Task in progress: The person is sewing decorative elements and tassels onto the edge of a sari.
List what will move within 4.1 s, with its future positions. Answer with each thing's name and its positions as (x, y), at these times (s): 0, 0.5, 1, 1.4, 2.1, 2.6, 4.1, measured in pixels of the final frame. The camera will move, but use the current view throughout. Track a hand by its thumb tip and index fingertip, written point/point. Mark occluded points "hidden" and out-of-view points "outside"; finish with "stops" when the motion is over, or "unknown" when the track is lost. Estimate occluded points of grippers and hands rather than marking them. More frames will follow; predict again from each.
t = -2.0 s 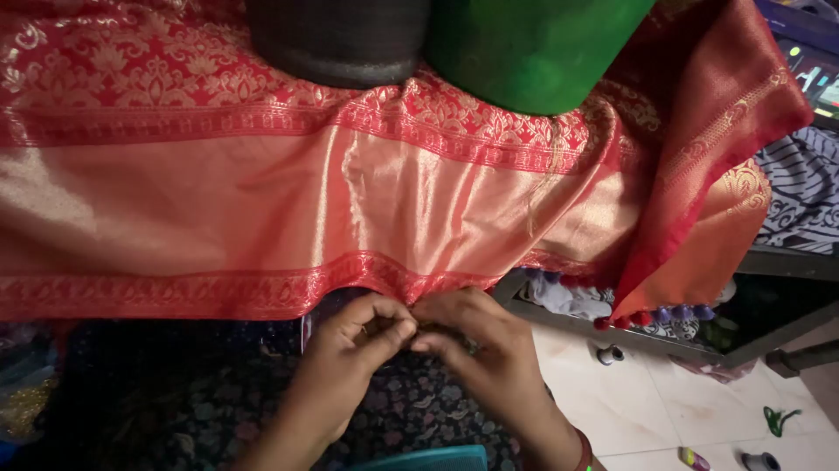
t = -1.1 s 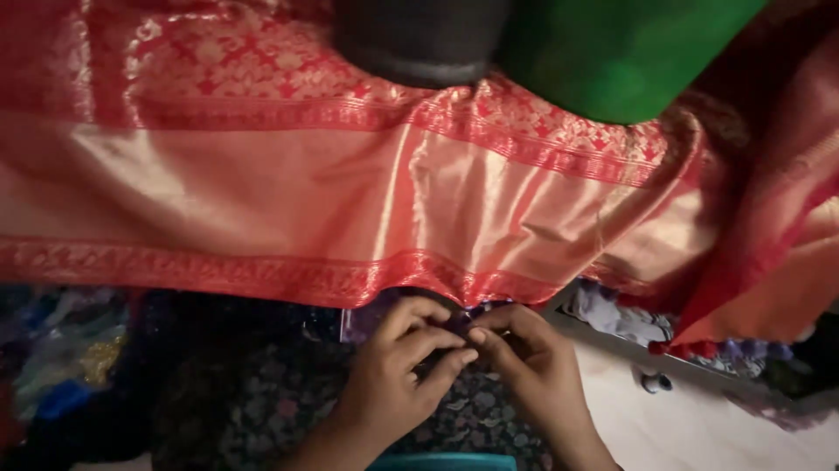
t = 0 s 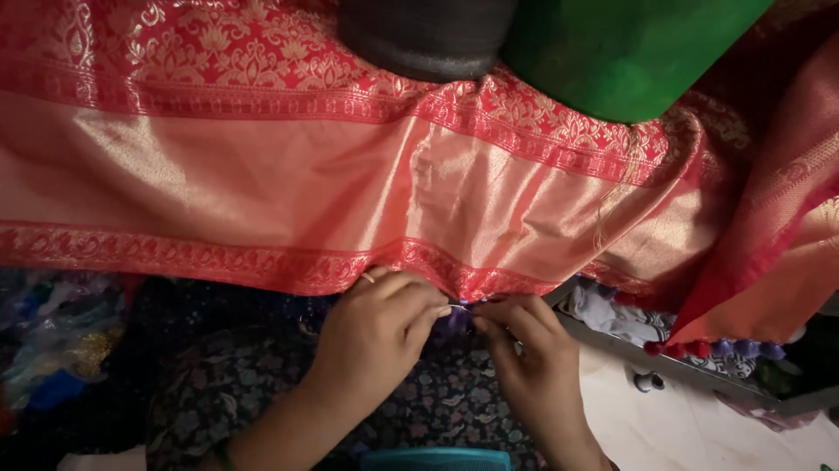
small purple thread tuft with needle: (459, 317) (469, 313) (478, 311) hidden hidden hidden (489, 324)
left hand: (440, 307)/(440, 301) (447, 290)/(438, 293) (464, 326)/(463, 317) (461, 323)/(460, 317) (453, 314)/(448, 309) (460, 316)/(453, 306) (453, 290)/(446, 286)
right hand: (482, 325)/(480, 313) (501, 334)/(478, 311) (477, 342)/(480, 328) (486, 319)/(487, 296) (474, 316)/(486, 262) (474, 313)/(467, 288) (526, 318)/(519, 310)

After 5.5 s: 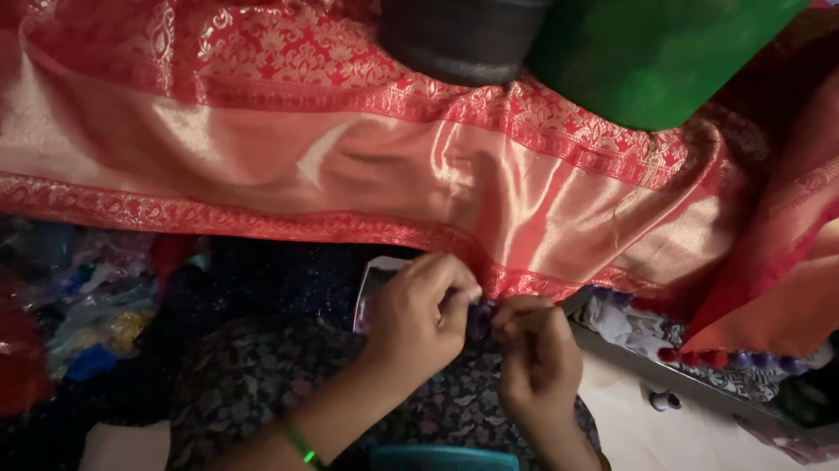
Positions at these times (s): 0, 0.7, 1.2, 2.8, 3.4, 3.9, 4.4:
red and gold sari: (465, 177) (464, 171) (484, 171) (464, 182) (449, 166) (451, 180) (451, 180)
large metal scissors: hidden hidden hidden hidden hidden (574, 344) (547, 328)
small purple thread tuft with needle: (480, 318) (480, 313) (479, 318) hidden hidden (473, 299) (469, 318)
left hand: (466, 290)/(462, 289) (468, 298)/(477, 281) (464, 337)/(464, 334) (462, 291)/(457, 295) (482, 267)/(486, 276) (474, 294)/(479, 299) (473, 304)/(479, 307)
right hand: (512, 328)/(514, 327) (518, 320)/(516, 309) (478, 359)/(472, 344) unknown

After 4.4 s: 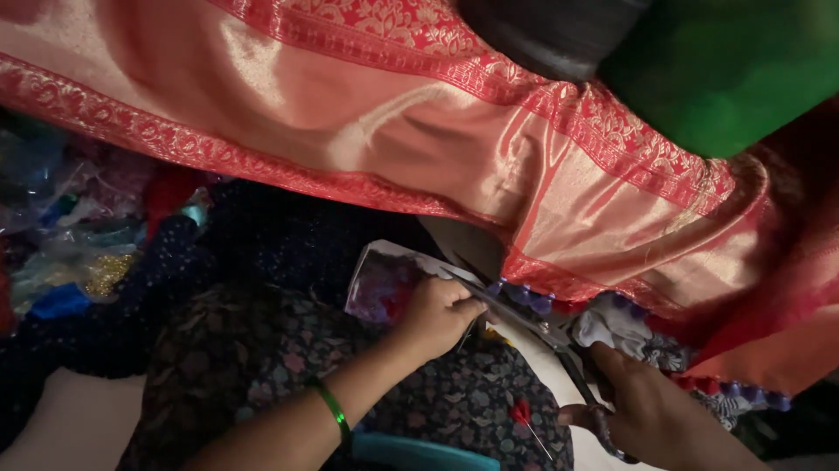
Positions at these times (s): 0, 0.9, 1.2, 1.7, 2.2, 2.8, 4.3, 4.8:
red and gold sari: (518, 157) (518, 157) (518, 157) (518, 157) (518, 157) (518, 157) (560, 180) (592, 162)
black stone mortar: (548, 34) (548, 34) (548, 34) (548, 34) (548, 34) (548, 34) (548, 34) outside
teal comb: (426, 455) (426, 455) (426, 455) (426, 455) (408, 465) outside hidden hidden
small purple thread tuft with needle: (477, 318) (470, 335) (464, 364) (454, 404) (426, 453) (558, 414) hidden hidden
left hand: (484, 305)/(489, 309) (459, 333)/(470, 336) (445, 341)/(450, 339) (376, 424)/(376, 424) (372, 428)/(378, 431) (391, 400)/(386, 394) outside (398, 28)/outside

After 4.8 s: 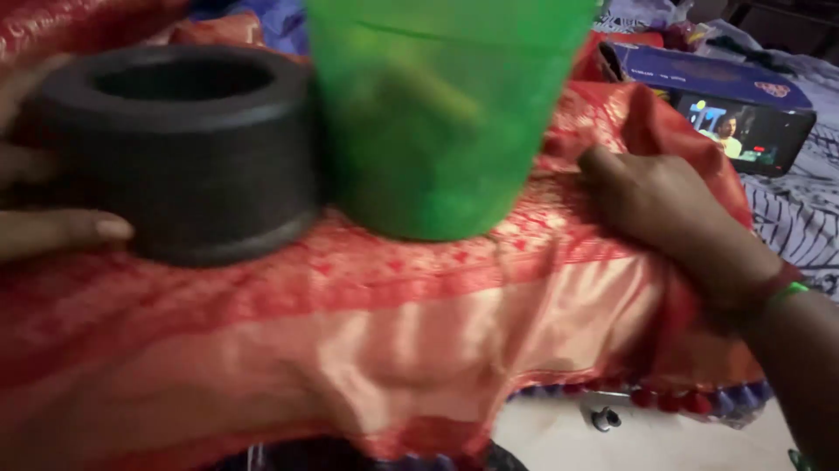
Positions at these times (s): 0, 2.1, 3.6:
red and gold sari: (380, 307) (233, 249) (340, 234)
black stone mortar: (184, 150) (72, 133) (72, 133)
green plastic container: (439, 111) (523, 95) (558, 127)
left hand: (128, 220)/(109, 78) outside (577, 273)/(588, 272)
right hand: (596, 188)/(597, 169) (492, 184)/(506, 143) (621, 149)/(672, 72)

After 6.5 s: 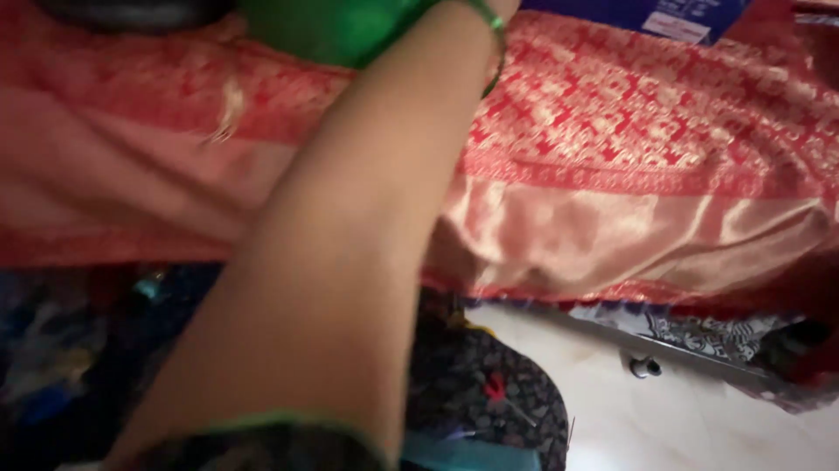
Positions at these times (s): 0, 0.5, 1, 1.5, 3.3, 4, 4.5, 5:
red and gold sari: (498, 177) (498, 177) (498, 177) (454, 188) (461, 198) stops
teal comb: (472, 455) (472, 455) (472, 455) (472, 455) (472, 455) (472, 455) outside (471, 457)
long red thread bundle with needle: hidden hidden hidden hidden hidden (418, 455) (477, 444) (528, 436)

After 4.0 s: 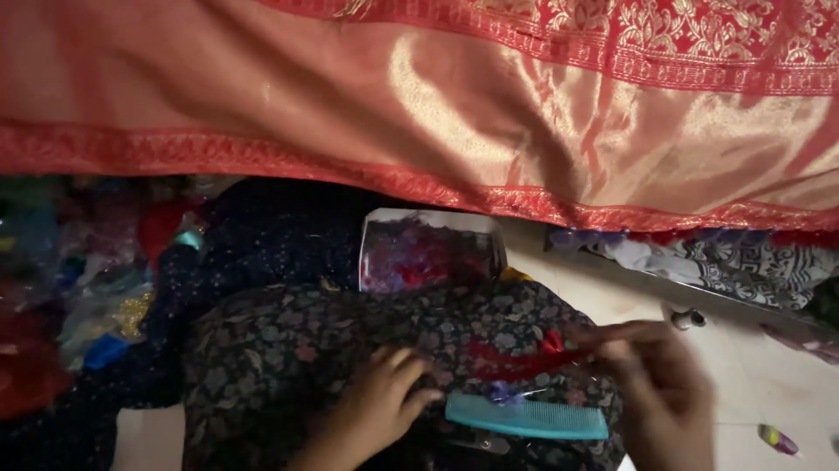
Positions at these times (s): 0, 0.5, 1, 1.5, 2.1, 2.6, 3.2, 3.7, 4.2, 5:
teal comb: (527, 417) (505, 409) (534, 392) (764, 445) (629, 424) (641, 429) (586, 419) (592, 423) (569, 432) (619, 427)
long red thread bundle with needle: (531, 360) (580, 355) (623, 350) (661, 346) (584, 402) (575, 402) (566, 398) (563, 396) (570, 397) (568, 411)
left hand: (443, 397)/(437, 378) (441, 346)/(450, 337) (450, 299)/(453, 292) (657, 366)/(657, 362) (543, 420)/(543, 430) (524, 412)/(525, 420) (517, 413)/(520, 420) (515, 411)/(518, 418) (515, 412)/(517, 421) (515, 414)/(517, 426)
right hand: (619, 345)/(612, 340) (548, 386)/(536, 366) (598, 454)/(577, 420) outside/(737, 469) outside/(645, 469) outside/(662, 467) outside/(633, 462) outside/(635, 466) outside outside/(653, 467)

